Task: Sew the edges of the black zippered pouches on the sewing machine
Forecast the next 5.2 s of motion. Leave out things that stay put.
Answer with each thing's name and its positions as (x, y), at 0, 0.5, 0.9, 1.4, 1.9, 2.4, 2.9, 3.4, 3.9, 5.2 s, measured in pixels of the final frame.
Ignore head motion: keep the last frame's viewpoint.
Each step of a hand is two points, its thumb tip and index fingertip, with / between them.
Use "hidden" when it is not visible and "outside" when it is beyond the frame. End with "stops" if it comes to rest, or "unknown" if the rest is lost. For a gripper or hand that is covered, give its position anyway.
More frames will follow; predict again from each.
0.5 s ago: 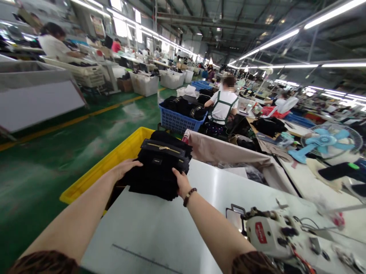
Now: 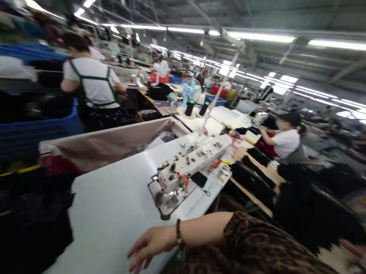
right hand: (130, 270)/(125, 261) (262, 231)/(252, 221) (299, 227)/(290, 219) (280, 202)/(274, 196) (257, 164)/(255, 166) (249, 162)/(248, 164) (253, 163)/(250, 165) (250, 163)/(249, 166) (251, 162)/(250, 165) (254, 162)/(252, 165)

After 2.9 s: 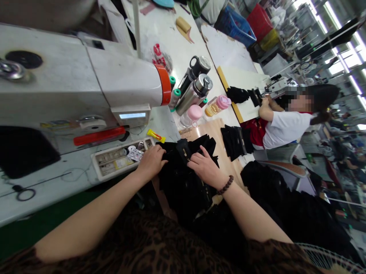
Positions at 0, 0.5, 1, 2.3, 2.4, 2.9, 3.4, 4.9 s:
stack of black zippered pouches: (188, 179) (188, 179) (188, 179) (188, 179) (188, 179) (188, 179) (188, 181) (239, 230)
left hand: (166, 160)/(166, 154) (177, 161)/(178, 161) (170, 159)/(170, 157) (171, 165)/(175, 162) (170, 162)/(174, 160) (174, 158)/(177, 158) (179, 160)/(180, 160) (223, 215)/(232, 193)
right hand: (194, 164)/(188, 165) (189, 161)/(184, 165) (191, 162)/(185, 165) (195, 163)/(189, 168) (198, 163)/(190, 166) (194, 163)/(188, 165) (194, 163)/(186, 165) (240, 211)/(223, 205)

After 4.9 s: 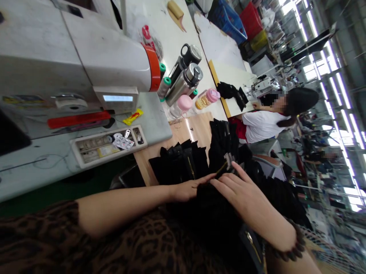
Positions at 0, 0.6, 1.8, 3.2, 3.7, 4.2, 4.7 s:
stack of black zippered pouches: (220, 209) (187, 186) (189, 189) (208, 194) (199, 249) hidden hidden
left hand: (207, 195)/(216, 177) (167, 168)/(170, 162) (165, 176)/(164, 172) (190, 170)/(193, 174) (185, 212)/(188, 228) unknown
right hand: (221, 189)/(207, 185) (188, 172)/(184, 174) (199, 176)/(188, 178) (232, 178)/(222, 175) outside unknown

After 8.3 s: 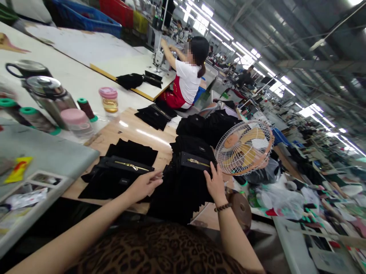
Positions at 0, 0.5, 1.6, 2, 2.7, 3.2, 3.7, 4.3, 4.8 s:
left hand: (163, 180)/(165, 171) (185, 173)/(179, 152) (187, 182)/(194, 175) (177, 182)/(179, 178) (174, 178)/(177, 176) (176, 183)/(180, 180) (177, 184)/(181, 182) (177, 184)/(181, 182) (175, 177)/(178, 178)
right hand: (206, 171)/(212, 162) (201, 180)/(211, 167) (196, 163)/(182, 162) (194, 159)/(193, 163) (187, 157)/(183, 160) (187, 158)/(185, 163) stops

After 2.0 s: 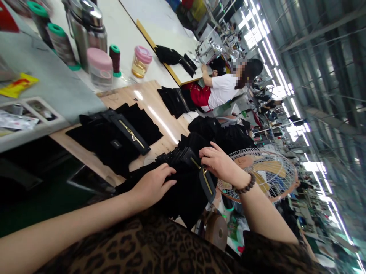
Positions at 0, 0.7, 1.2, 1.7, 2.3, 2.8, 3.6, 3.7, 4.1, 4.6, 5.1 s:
right hand: (205, 164)/(201, 168) (198, 158)/(192, 159) (197, 160)/(191, 164) (197, 160)/(190, 164) (197, 160)/(191, 163) (197, 161)/(191, 163) (197, 162)/(189, 164) (198, 162)/(189, 164) (196, 162)/(184, 159) (196, 163)/(186, 164) (194, 162)/(185, 165)

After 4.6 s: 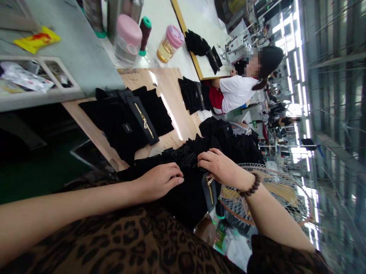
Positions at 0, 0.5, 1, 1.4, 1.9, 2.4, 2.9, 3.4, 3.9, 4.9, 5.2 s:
left hand: (183, 178)/(184, 181) (182, 178)/(184, 181) (182, 177)/(184, 180) (181, 177)/(183, 179) (207, 201)/(200, 178) (203, 192)/(208, 176) (192, 196)/(192, 183) (186, 194)/(179, 167) (186, 198)/(184, 174) (181, 196)/(183, 189) (182, 195)/(182, 191)
right hand: (208, 170)/(198, 168) (207, 168)/(196, 169) (206, 169)/(194, 166) (206, 170)/(195, 168) (212, 172)/(203, 172) (212, 173)/(206, 173) (206, 170)/(199, 170) (203, 169)/(190, 169) (203, 170)/(195, 172) (202, 170)/(190, 167) (206, 177)/(191, 170)

